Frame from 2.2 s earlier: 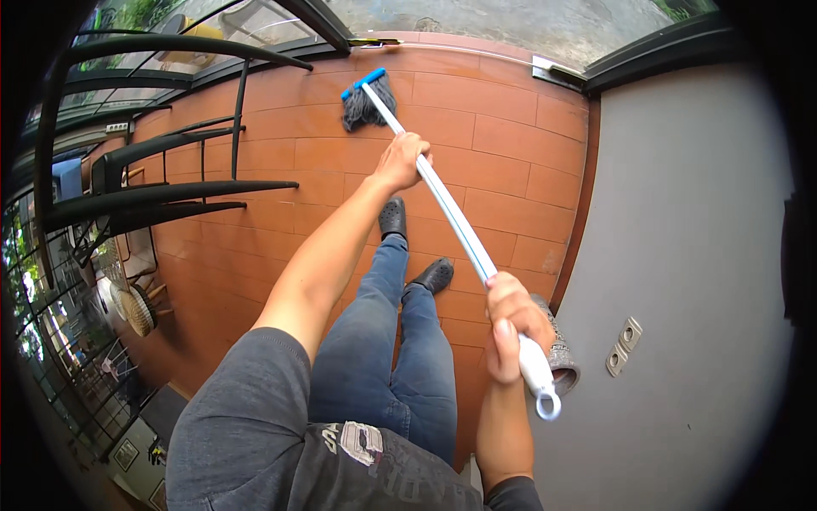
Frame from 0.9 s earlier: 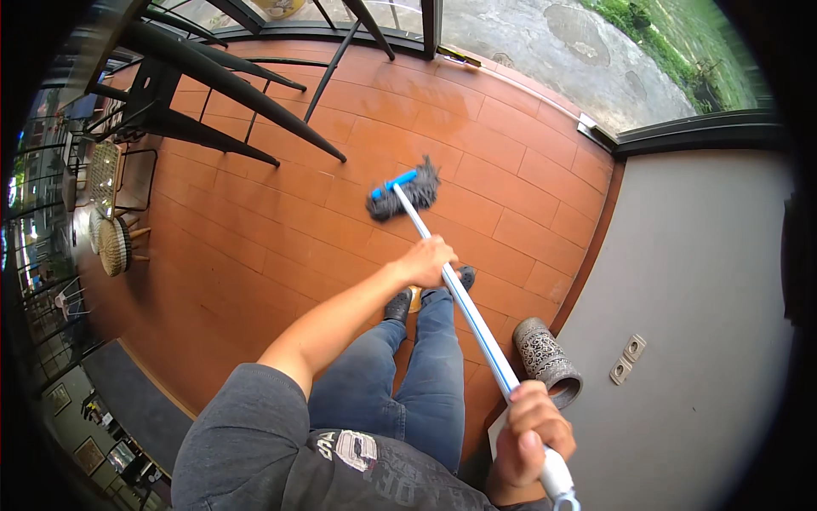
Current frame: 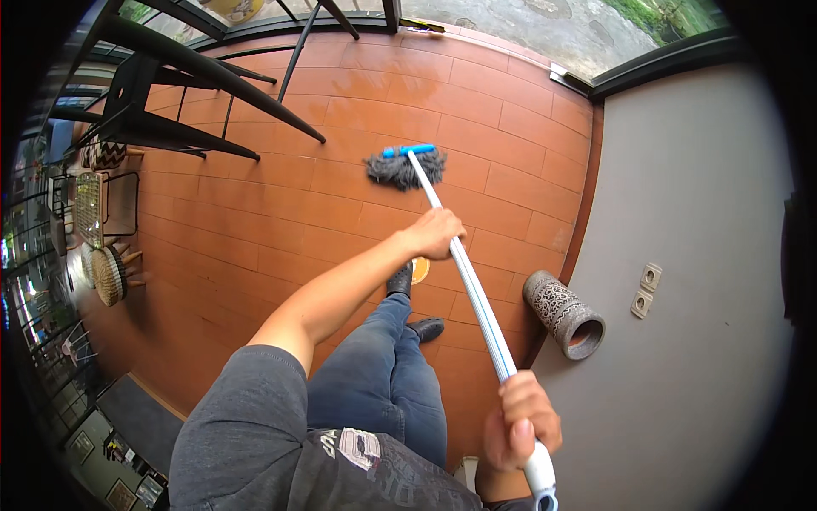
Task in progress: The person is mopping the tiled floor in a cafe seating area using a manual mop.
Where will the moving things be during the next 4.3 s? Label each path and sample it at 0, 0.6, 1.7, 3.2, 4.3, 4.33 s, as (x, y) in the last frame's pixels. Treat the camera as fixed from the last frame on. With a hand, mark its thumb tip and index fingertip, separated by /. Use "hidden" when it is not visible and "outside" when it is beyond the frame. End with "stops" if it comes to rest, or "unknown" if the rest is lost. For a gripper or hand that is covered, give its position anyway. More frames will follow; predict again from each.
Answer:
string mop with white handle and blue head: (430, 193) (465, 249) (457, 133) (535, 263) (563, 241) (567, 231)
left hand: (459, 249)/(448, 243) (453, 276)/(445, 268) (440, 170)/(446, 167) (529, 361)/(530, 351) (539, 306)/(544, 297) (541, 286)/(547, 278)
right hand: (521, 423)/(517, 429) (488, 437)/(487, 445) (457, 285)/(442, 284) (528, 454)/(518, 456) (522, 401)/(513, 403) (528, 383)/(521, 386)

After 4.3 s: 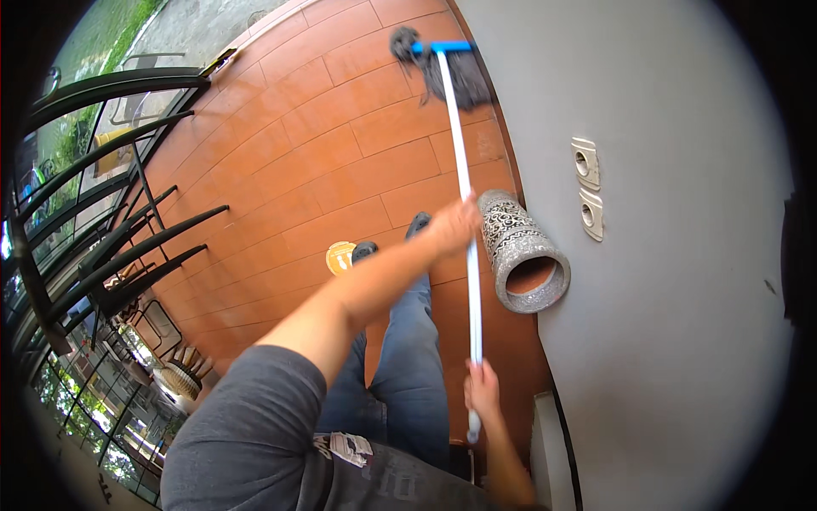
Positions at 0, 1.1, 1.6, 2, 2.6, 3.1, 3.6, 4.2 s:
string mop with white handle and blue head: (461, 153) (343, 187) (297, 173) (359, 261) (334, 272) (423, 321) (427, 298) (466, 296)
left hand: (465, 235)/(473, 219) (390, 246)/(393, 238) (335, 207)/(337, 194) (423, 335)/(423, 328) (378, 317)/(379, 313) (453, 396)/(453, 391) (442, 353)/(443, 347) (471, 354)/(473, 348)
right hand: (473, 364)/(466, 369) (448, 388)/(453, 398) (375, 306)/(373, 310) (454, 439)/(450, 439) (413, 411)/(411, 413) (470, 472)/(465, 473) (460, 440)/(456, 444) (468, 442)/(460, 443)

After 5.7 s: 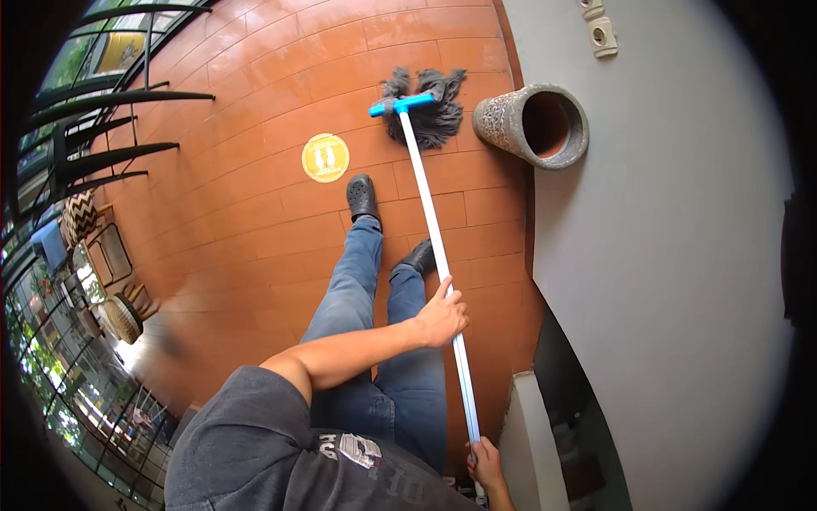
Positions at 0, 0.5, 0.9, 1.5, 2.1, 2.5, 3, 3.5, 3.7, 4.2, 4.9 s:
string mop with white handle and blue head: (424, 189) (362, 159) (363, 246) (313, 227) (302, 221) (339, 228) (336, 202) (391, 276) (364, 241) (419, 301) (432, 274)
left hand: (449, 322)/(451, 319) (402, 232)/(401, 228) (417, 319)/(422, 312) (362, 278)/(365, 272) (350, 259)/(355, 256) (408, 307)/(412, 304) (388, 255)/(386, 251) (430, 353)/(431, 347) (398, 294)/(400, 288) (443, 375)/(442, 367) (440, 308)/(441, 301)
right hand: (472, 438)/(465, 442) (442, 357)/(436, 362) (479, 417)/(476, 421) (421, 377)/(419, 378) (405, 365)/(405, 370) (468, 419)/(463, 413) (428, 368)/(424, 362) (451, 453)/(447, 447) (425, 402)/(421, 402) (458, 457)/(454, 458) (458, 406)/(452, 408)

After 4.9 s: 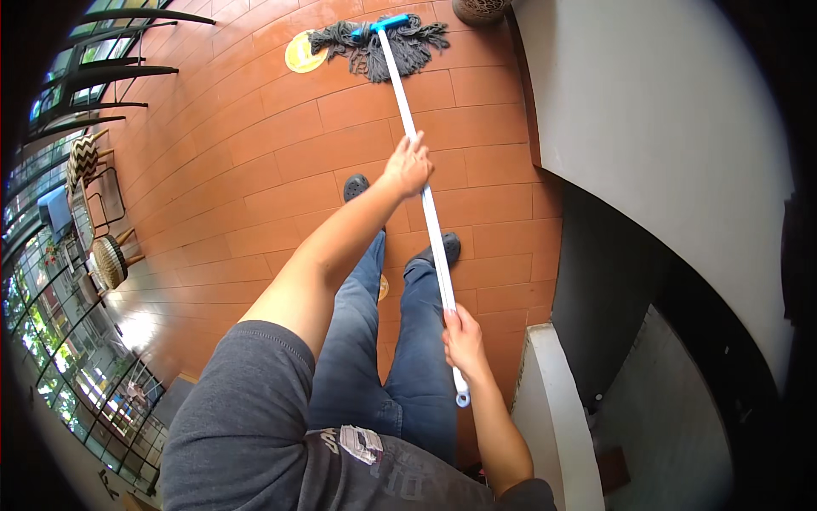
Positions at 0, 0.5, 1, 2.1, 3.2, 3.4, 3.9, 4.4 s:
string mop with white handle and blue head: (405, 112) (469, 210) (477, 200) (399, 253) (333, 286) (326, 284) (380, 339) (424, 340)
left hand: (424, 180)/(426, 175) (478, 314)/(480, 308) (473, 300)/(478, 291) (449, 330)/(451, 320) (395, 327)/(392, 321) (382, 315)/(383, 311) (437, 363)/(437, 357) (476, 379)/(477, 376)
right hand: (450, 314)/(442, 321) (482, 434)/(475, 431) (474, 418)/(465, 421) (501, 430)/(497, 433) (448, 426)/(453, 425) (444, 412)/(448, 412) (501, 442)/(507, 438) (532, 463)/(533, 461)

